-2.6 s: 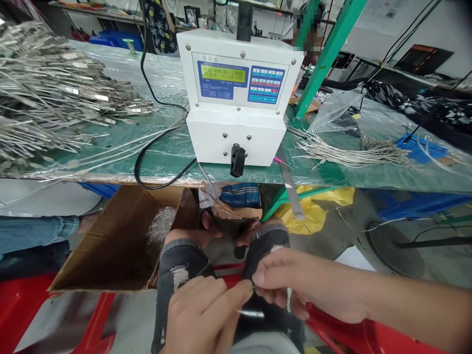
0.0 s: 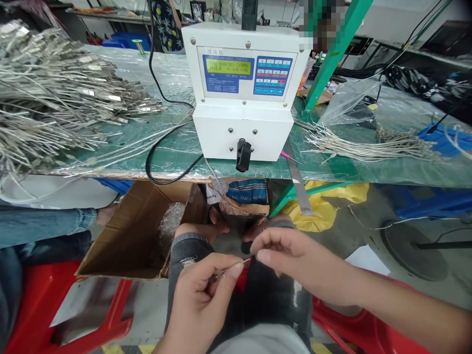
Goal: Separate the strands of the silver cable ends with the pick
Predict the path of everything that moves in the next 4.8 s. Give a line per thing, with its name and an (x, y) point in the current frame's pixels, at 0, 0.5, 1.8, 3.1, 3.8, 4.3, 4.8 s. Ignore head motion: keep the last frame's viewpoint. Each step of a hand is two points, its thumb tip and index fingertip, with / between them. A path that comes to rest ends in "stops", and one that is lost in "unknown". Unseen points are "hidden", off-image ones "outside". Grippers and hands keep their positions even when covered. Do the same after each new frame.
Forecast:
silver braided cable: (246, 262) (255, 275) (237, 239) (211, 245) (213, 240) (221, 244) (219, 251)
left hand: (238, 265)/(243, 270) (237, 279)/(253, 280) (233, 233)/(231, 253) (195, 213)/(202, 216) (193, 208)/(202, 212) (218, 233)/(222, 229) (227, 248)/(236, 248)
right hand: (256, 250)/(252, 258) (254, 272)/(266, 284) (255, 250)/(251, 250) (227, 276)/(219, 281) (231, 271)/(221, 273) (229, 263)/(220, 265) (218, 232)/(224, 242)

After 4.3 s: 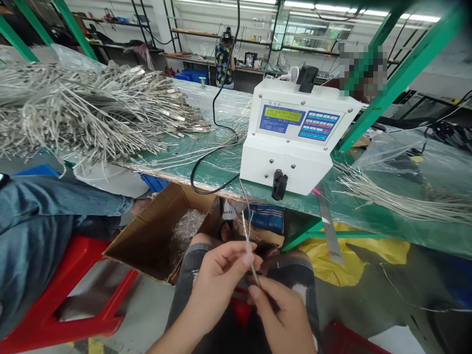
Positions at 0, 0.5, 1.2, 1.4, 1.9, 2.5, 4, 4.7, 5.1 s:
silver braided cable: (251, 264) (257, 269) (252, 271) (256, 278) (262, 282) (259, 279) (268, 282) (271, 280) (269, 284)
left hand: (255, 252)/(256, 249) (265, 269)/(270, 272) (260, 273)/(263, 278) (261, 283)/(263, 298) (266, 286)/(271, 300) (265, 282)/(270, 293) (268, 285)/(274, 293) (278, 285)/(278, 294) (278, 289)/(275, 298)
right hand: (255, 285)/(244, 285) (261, 251)/(264, 262) (272, 263)/(263, 260) (265, 267)/(263, 277) (274, 276)/(276, 283) (271, 272)/(268, 277) (280, 275)/(280, 287) (285, 276)/(281, 276) (292, 279)/(281, 273)

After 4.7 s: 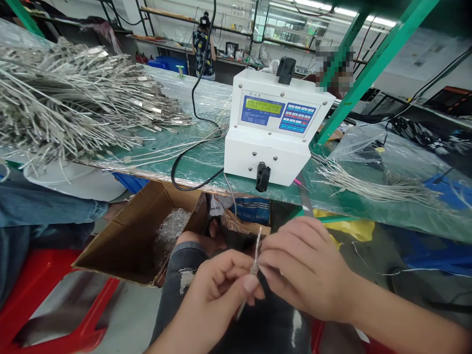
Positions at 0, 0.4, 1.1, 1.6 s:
silver braided cable: (254, 268) (253, 272) (251, 277) (247, 261)
left hand: (261, 273)/(262, 281) (261, 276)/(260, 285) (253, 279)/(253, 284) (252, 265)/(251, 271)
right hand: (268, 263)/(264, 264) (274, 265)/(263, 261) (298, 235)/(282, 238) (258, 260)/(254, 257)

